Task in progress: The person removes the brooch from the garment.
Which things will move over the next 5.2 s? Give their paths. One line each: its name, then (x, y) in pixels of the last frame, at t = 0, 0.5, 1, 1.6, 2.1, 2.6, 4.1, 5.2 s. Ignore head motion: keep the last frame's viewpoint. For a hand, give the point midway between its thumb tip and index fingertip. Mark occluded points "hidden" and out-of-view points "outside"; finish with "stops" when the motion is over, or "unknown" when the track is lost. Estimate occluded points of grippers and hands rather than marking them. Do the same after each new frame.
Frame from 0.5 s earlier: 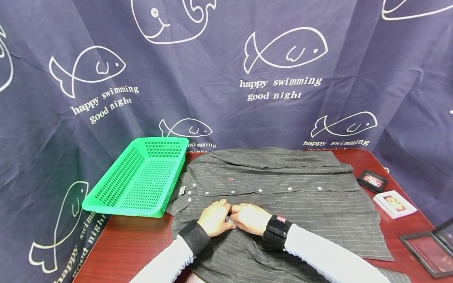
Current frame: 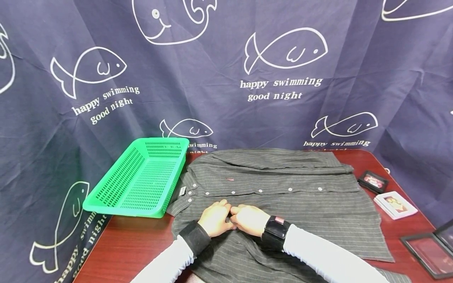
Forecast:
right hand: (240, 226) (240, 227) (239, 225) (238, 224) (242, 225) (241, 224) (243, 220) (245, 216)

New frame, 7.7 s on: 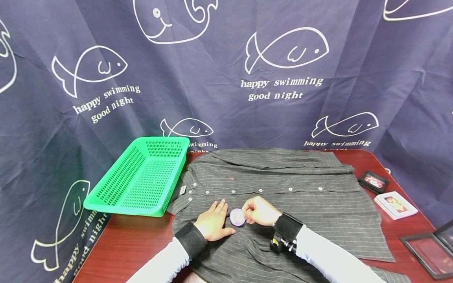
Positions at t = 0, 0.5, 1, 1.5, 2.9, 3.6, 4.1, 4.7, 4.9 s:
round purple and yellow brooch with a white back: (238, 217) (243, 202) (252, 184) (257, 175) (264, 174) (260, 175) (256, 179) (251, 182) (250, 184)
left hand: (234, 219) (234, 219) (234, 219) (234, 219) (238, 200) (244, 184) (247, 182) (249, 186) (250, 187)
right hand: (249, 217) (254, 203) (263, 186) (267, 177) (275, 177) (271, 178) (267, 181) (263, 185) (263, 186)

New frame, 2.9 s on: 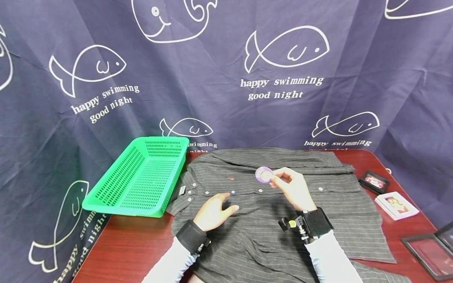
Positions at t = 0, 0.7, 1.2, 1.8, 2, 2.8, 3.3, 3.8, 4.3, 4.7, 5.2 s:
round purple and yellow brooch with a white back: (264, 175) (260, 176) (255, 179) (251, 182) (250, 184) (248, 186) (249, 185) (251, 186) stops
left hand: (237, 201) (243, 185) (247, 183) (249, 186) (250, 188) (246, 189) (246, 189) stops
right hand: (275, 177) (271, 178) (267, 181) (263, 186) (263, 186) (260, 188) (266, 179) (264, 175) (257, 182) (257, 186) (257, 186)

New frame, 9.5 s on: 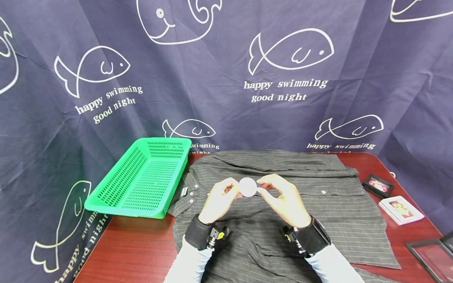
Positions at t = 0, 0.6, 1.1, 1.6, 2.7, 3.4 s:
round purple and yellow brooch with a white back: (248, 187) (247, 186) (249, 187) (251, 187) (275, 179) (313, 182)
left hand: (246, 190) (245, 190) (248, 191) (248, 190) (239, 186) (233, 194)
right hand: (263, 187) (260, 190) (261, 190) (262, 189) (287, 185) (324, 190)

